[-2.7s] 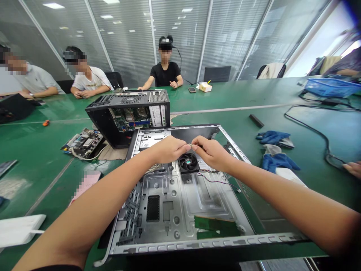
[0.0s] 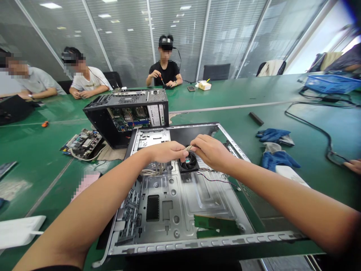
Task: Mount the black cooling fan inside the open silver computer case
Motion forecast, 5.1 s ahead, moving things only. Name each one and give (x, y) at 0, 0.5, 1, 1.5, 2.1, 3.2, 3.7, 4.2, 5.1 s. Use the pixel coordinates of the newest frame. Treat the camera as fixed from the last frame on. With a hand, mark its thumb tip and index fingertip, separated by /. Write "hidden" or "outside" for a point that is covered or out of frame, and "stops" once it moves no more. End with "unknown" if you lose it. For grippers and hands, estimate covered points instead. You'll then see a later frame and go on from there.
left hand: (189, 155)/(183, 164) (188, 155)/(177, 159) (189, 154)/(177, 159) (188, 154)/(177, 159) (189, 154)/(179, 159) (191, 144)/(176, 152) (191, 146)/(177, 153) (193, 151)/(177, 155) (192, 152)/(177, 156)
right hand: (193, 148)/(191, 150) (191, 149)/(191, 151) (191, 149)/(190, 152) (190, 150)/(194, 155) (190, 152)/(194, 160) (194, 144)/(187, 145) (191, 146)/(192, 149) (189, 149)/(195, 155) (190, 150)/(191, 154)

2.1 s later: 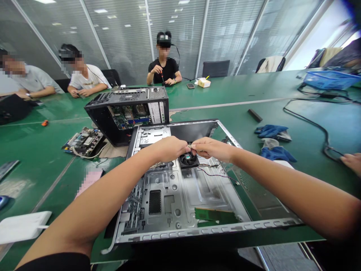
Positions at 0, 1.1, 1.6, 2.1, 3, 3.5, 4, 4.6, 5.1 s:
beige cable bundle with connector: (190, 146) (189, 139) (190, 141) (191, 144) stops
left hand: (190, 149)/(180, 154) (191, 139)/(177, 147) (192, 141)/(179, 149) (193, 146)/(178, 150) (193, 147)/(179, 152) (192, 146)/(180, 153) stops
right hand: (191, 147)/(195, 155) (194, 140)/(188, 141) (192, 142)/(192, 145) (190, 144)/(195, 151) (191, 145)/(191, 150) (190, 144)/(195, 152) (190, 147)/(193, 155) (189, 145)/(196, 152) (189, 145)/(195, 153)

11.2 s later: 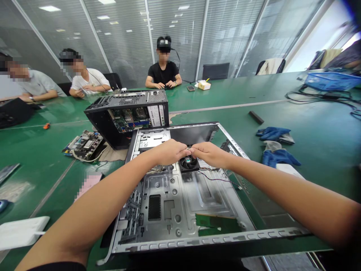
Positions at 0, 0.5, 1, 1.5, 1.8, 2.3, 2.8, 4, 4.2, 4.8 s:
right hand: (189, 150)/(196, 159) (190, 150)/(196, 158) (190, 150)/(192, 153) (190, 149)/(196, 158) (190, 150)/(195, 160) (191, 149)/(197, 157) (191, 150)/(193, 153) (189, 155)/(198, 164) (189, 155)/(196, 162) (190, 152)/(194, 158)

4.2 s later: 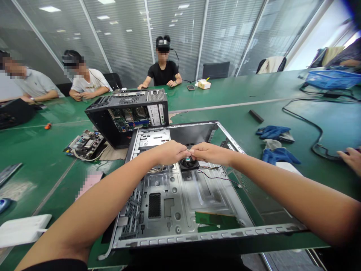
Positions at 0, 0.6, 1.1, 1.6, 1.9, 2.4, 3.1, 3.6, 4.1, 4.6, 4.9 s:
left hand: (190, 154)/(179, 160) (190, 153)/(179, 159) (190, 152)/(179, 159) (190, 152)/(179, 159) (190, 153)/(180, 159) (190, 152)/(180, 158) (190, 151)/(180, 158) (190, 152)/(180, 158) (191, 151)/(183, 160) (190, 150)/(187, 161) (191, 151)/(184, 161)
right hand: (188, 153)/(196, 160) (189, 150)/(194, 156) (189, 149)/(193, 157) (188, 151)/(196, 158) (188, 151)/(197, 160) (189, 150)/(194, 157) (189, 149)/(193, 156) (189, 150)/(196, 158) (190, 148)/(188, 151) stops

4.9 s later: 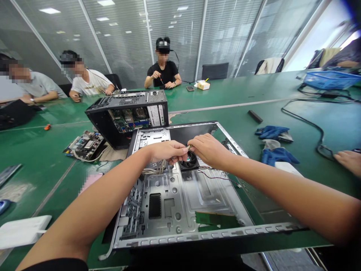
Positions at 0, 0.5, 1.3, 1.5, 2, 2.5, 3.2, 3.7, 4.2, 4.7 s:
right hand: (192, 148)/(188, 149) (190, 152)/(193, 152) (192, 150)/(191, 151) (192, 149)/(189, 148) (192, 146)/(189, 147) (194, 146)/(193, 149) (190, 147)/(192, 149) (191, 150)/(195, 154) stops

